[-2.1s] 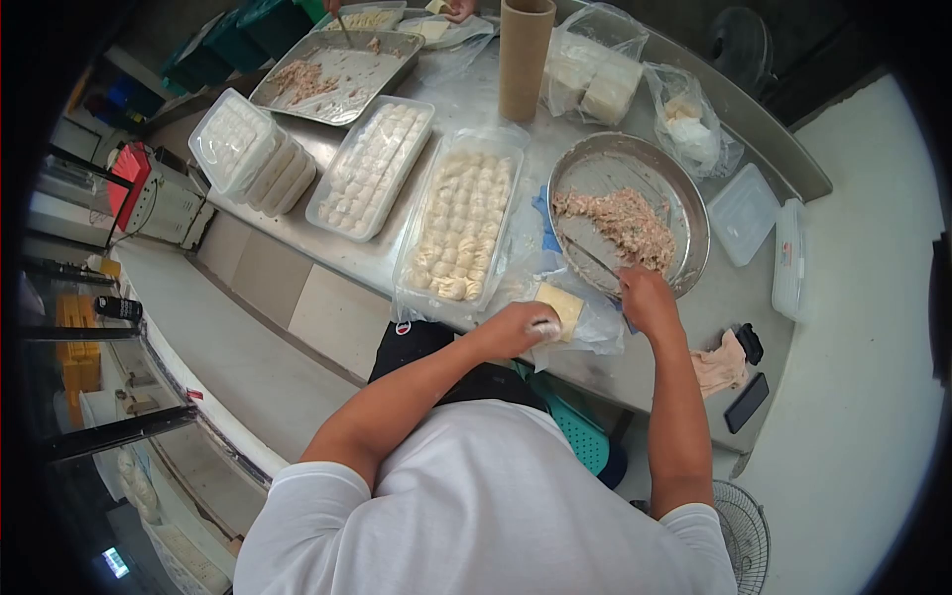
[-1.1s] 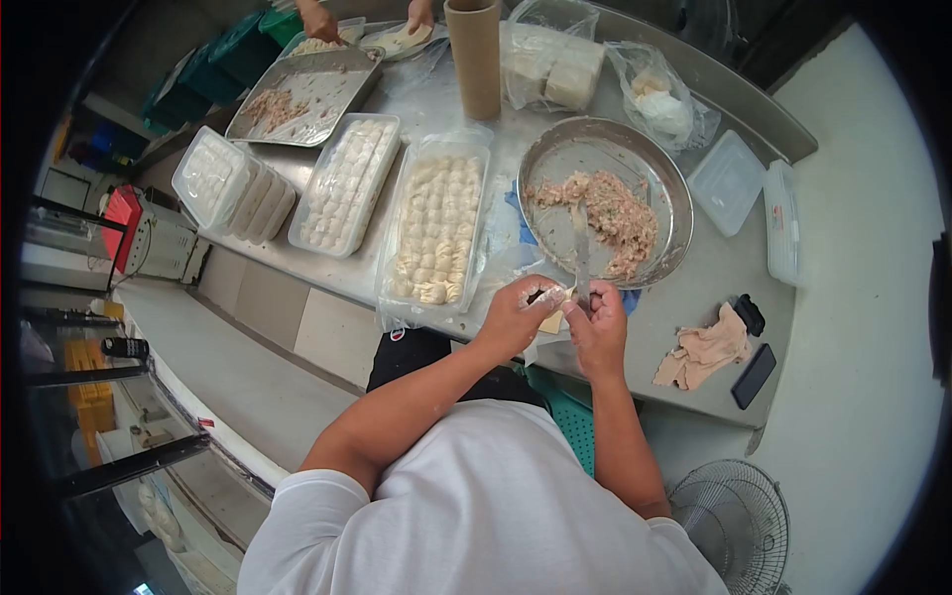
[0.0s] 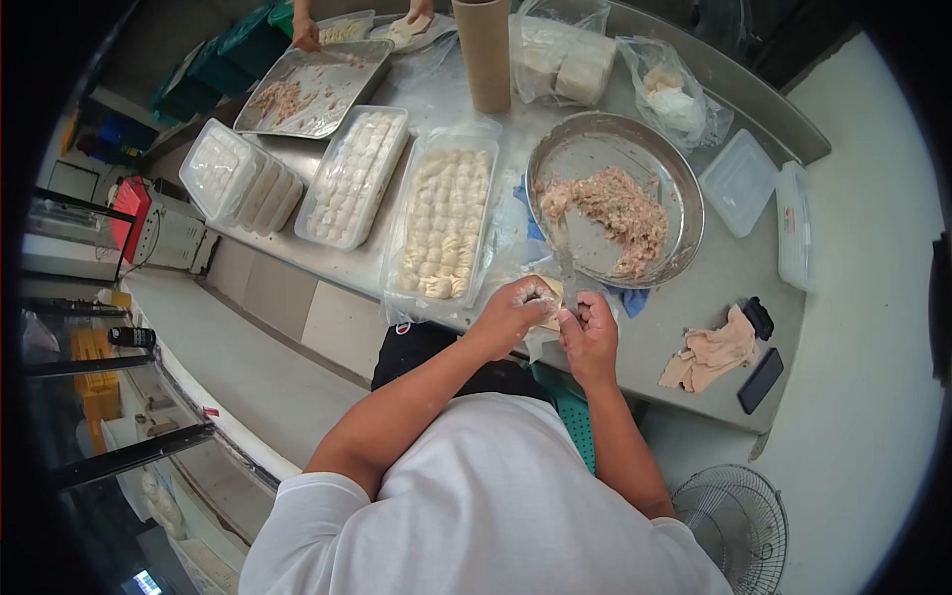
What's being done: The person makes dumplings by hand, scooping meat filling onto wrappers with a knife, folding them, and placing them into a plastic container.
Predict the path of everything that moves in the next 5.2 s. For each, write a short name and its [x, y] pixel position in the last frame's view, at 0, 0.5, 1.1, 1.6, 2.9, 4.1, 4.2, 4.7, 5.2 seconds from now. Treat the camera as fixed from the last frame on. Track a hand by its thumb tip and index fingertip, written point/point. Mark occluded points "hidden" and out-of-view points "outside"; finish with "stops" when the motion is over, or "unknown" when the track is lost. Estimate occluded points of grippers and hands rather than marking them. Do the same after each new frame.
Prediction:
metal knife: [567, 274] [569, 298] [564, 273] [590, 245] [596, 266] [626, 360] [618, 362] [656, 287] [625, 277]
pale yellow dumpling wrapper: [555, 305] [502, 254] [482, 250] [479, 249] [496, 274] [427, 280] [426, 281] [426, 284] hidden
left hand: [546, 304]/[552, 297] [484, 232]/[509, 226] [459, 233]/[481, 224] [455, 230]/[476, 221] [521, 266]/[526, 272] [415, 285]/[434, 269] [414, 286]/[436, 271] [552, 318]/[561, 301] [530, 303]/[538, 293]
right hand: [561, 309]/[569, 294] [589, 324]/[589, 311] [597, 297]/[589, 286] [619, 254]/[613, 251] [551, 320]/[558, 315] [584, 379]/[586, 369] [589, 394]/[593, 382] [674, 310]/[672, 305] [662, 291]/[659, 290]

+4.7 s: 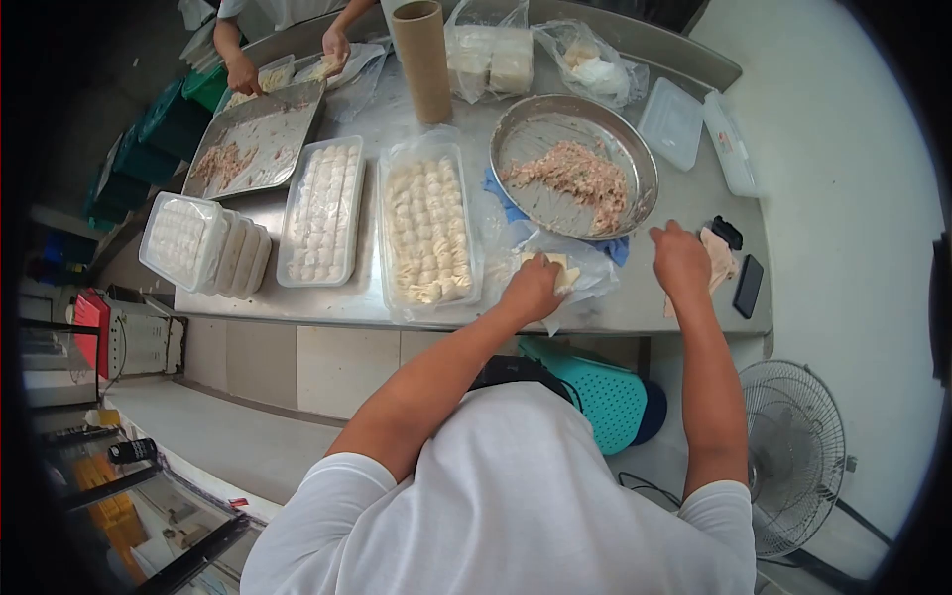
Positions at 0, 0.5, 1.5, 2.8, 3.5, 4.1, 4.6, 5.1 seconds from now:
metal knife: [640, 226] [610, 227] [597, 211] [562, 193] [599, 215] [594, 230] [568, 230] [572, 245]
pale yellow dumpling wrapper: [559, 272] [533, 274] [495, 232] [475, 231] [490, 228] [501, 228] [508, 219] [511, 230]
left hand: [557, 286]/[559, 268] [534, 277]/[537, 267] [474, 215]/[491, 206] [458, 218]/[470, 207] [475, 213]/[489, 203] [482, 212]/[498, 204] [483, 198]/[507, 188] [523, 238]/[512, 211]
right hand: [661, 240]/[658, 237] [646, 228]/[642, 229] [625, 228]/[616, 217] [595, 210]/[589, 208] [630, 229]/[623, 222] [623, 231]/[617, 228] [604, 247]/[598, 234] [607, 256]/[600, 243]

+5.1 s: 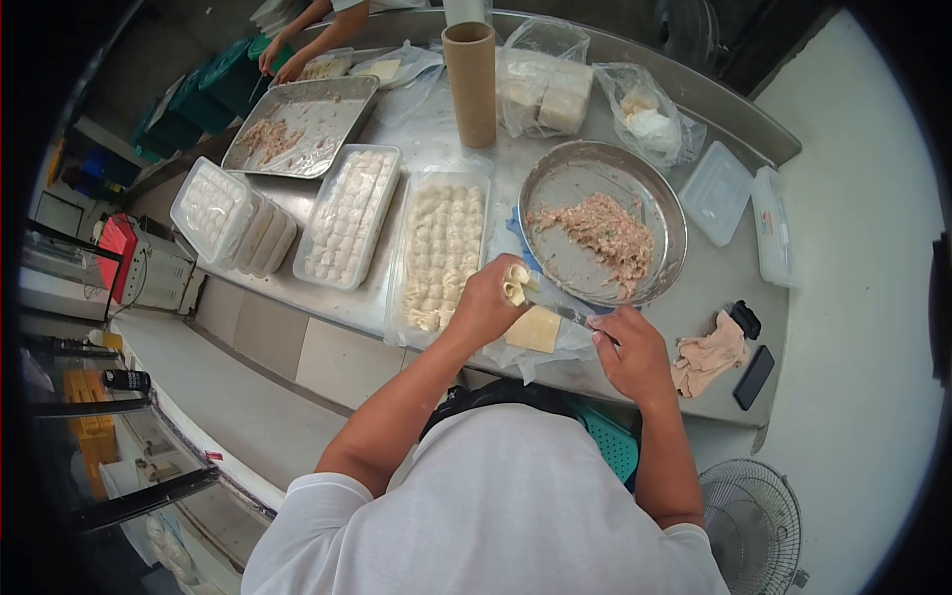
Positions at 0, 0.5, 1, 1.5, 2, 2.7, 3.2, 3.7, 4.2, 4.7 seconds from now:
metal knife: [570, 314] [582, 277] [508, 301] [580, 296] [668, 299] [639, 287] [626, 300] [612, 306] [569, 302] [569, 305]
pale yellow dumpling wrapper: [516, 283] [524, 299] [433, 318] [416, 315] stops
pale yellow dumpling wrapper: [533, 329] [533, 329] [533, 329] [533, 329] [533, 329] [544, 317] [544, 321] [544, 324] [526, 309] [519, 267]
left hand: [526, 293]/[521, 264] [540, 285]/[553, 291] [440, 324]/[441, 308] [401, 315]/[424, 302] [489, 322]/[509, 302] [540, 348]/[548, 339] [536, 348]/[544, 339] [532, 348]/[542, 343] [515, 294]/[526, 293] [496, 249]/[524, 244]
right hand: [602, 333]/[598, 319] [541, 327]/[543, 323] [497, 336]/[495, 332] [572, 331]/[565, 327] [686, 314]/[683, 303] [674, 289]/[669, 291] [656, 306]/[651, 303] [605, 328]/[607, 323] [564, 330]/[567, 326] [592, 336]/[587, 315]

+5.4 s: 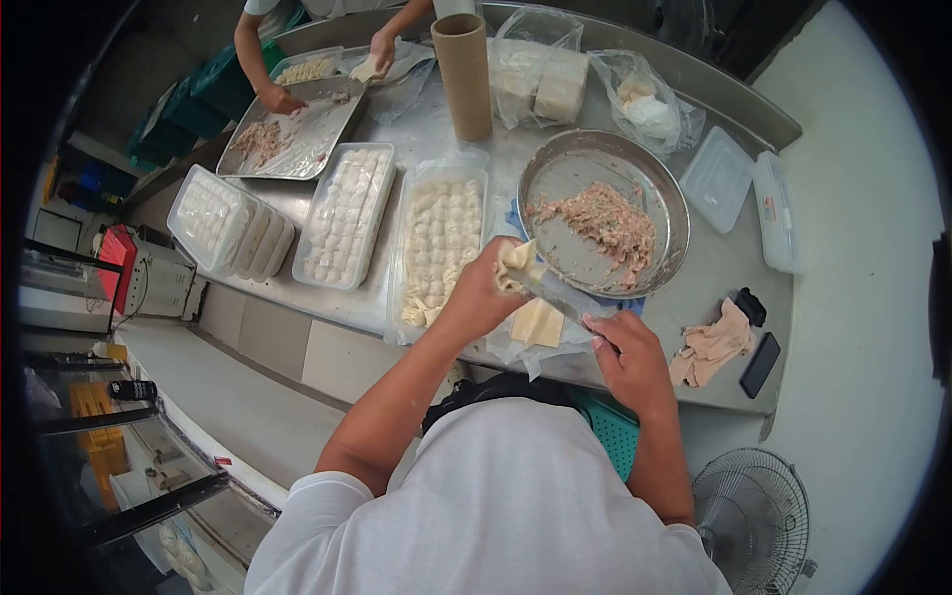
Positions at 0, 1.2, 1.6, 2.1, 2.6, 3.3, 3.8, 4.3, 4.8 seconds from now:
metal knife: [564, 305] [580, 297] [609, 272] [574, 255] [576, 245] [561, 282] [555, 294] [591, 286] [540, 308]
pale yellow dumpling wrapper: [515, 265] [459, 300] hidden hidden hidden hidden hidden hidden hidden
pale yellow dumpling wrapper: [537, 323] [537, 323] [537, 323] [549, 317] [529, 299] [505, 261] [491, 262] [495, 279] [487, 329]
left hand: [523, 276]/[523, 248] [455, 303]/[463, 286] [490, 309]/[508, 288] [540, 331]/[547, 320] [526, 295]/[525, 290] [485, 236]/[509, 234] [519, 283]/[514, 252] [519, 278]/[517, 279] [489, 337]/[503, 314]
right hand: [600, 337]/[592, 317] [558, 329]/[554, 323] [630, 300]/[626, 279] [604, 262]/[592, 253] [601, 258]/[592, 248] [600, 303]/[589, 288] [596, 316]/[586, 298] [573, 327]/[577, 325] [511, 323]/[510, 319]

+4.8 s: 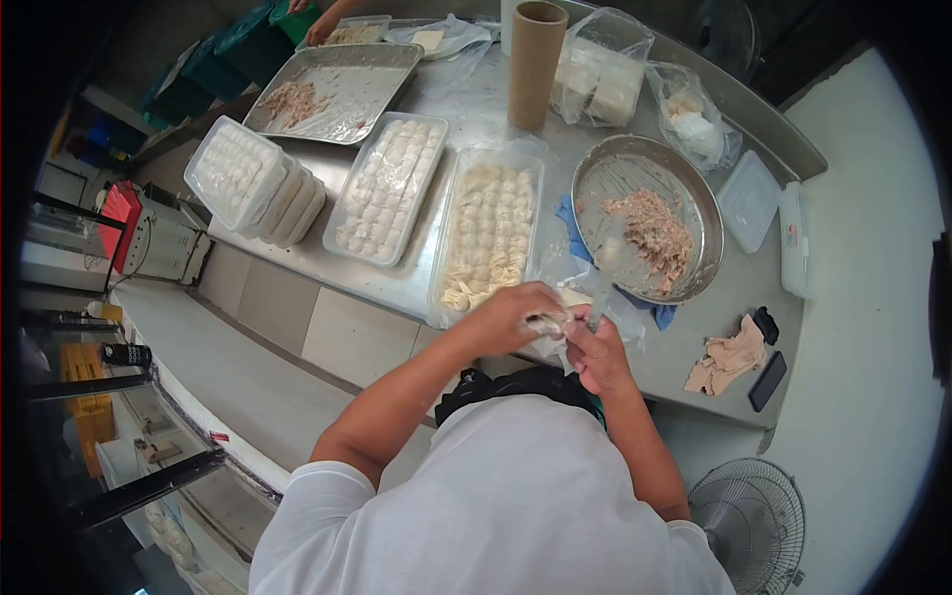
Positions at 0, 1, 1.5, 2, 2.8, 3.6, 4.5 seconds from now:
metal knife: [598, 305] [656, 292] [658, 288] [628, 293] [675, 297] [631, 325] [565, 287]
pale yellow dumpling wrapper: [574, 300] [574, 300] [592, 312] [602, 258] [596, 252] [585, 295] [489, 292]
left hand: [545, 329]/[563, 307] [576, 338]/[591, 325] [583, 315]/[589, 303] [584, 232]/[606, 231] [577, 219]/[601, 219] [586, 302]/[590, 276] [493, 296]/[496, 281]
right hand: [570, 318]/[565, 313] [681, 304]/[678, 293] [684, 298]/[678, 289] [649, 329]/[647, 311] [687, 331]/[686, 307] [670, 351]/[662, 335] [550, 317]/[544, 314]

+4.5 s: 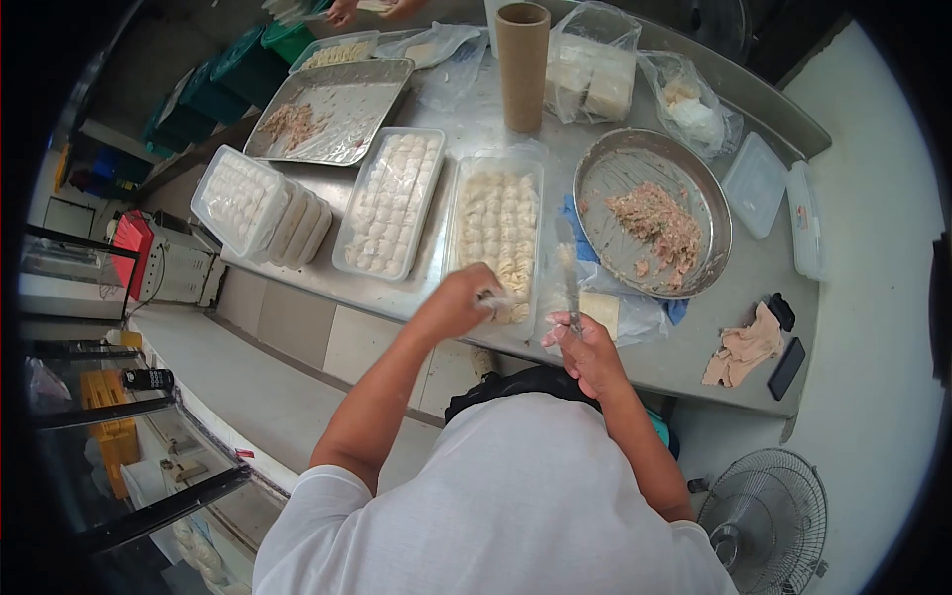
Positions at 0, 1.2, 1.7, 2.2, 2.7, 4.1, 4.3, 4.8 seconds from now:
metal knife: [571, 290] [653, 280] [647, 278] [660, 266] [660, 267] [657, 285] [629, 286] [607, 295]
pale yellow dumpling wrapper: [599, 312] [602, 311] [576, 292] [585, 299] [586, 304] [582, 307] [597, 318] [545, 278]
left hand: [500, 303]/[502, 289] [599, 331]/[610, 321] [556, 274]/[565, 271] [582, 291]/[582, 283] [587, 295]/[588, 289] [580, 280]/[584, 279] [592, 287]/[598, 287] [528, 251]/[548, 248]
right hand: [557, 322]/[552, 318] [681, 292]/[676, 291] [675, 292]/[666, 285] [680, 286]/[672, 281] [682, 287]/[679, 283] [658, 309]/[662, 295] [618, 316]/[630, 300] [634, 321]/[635, 309]

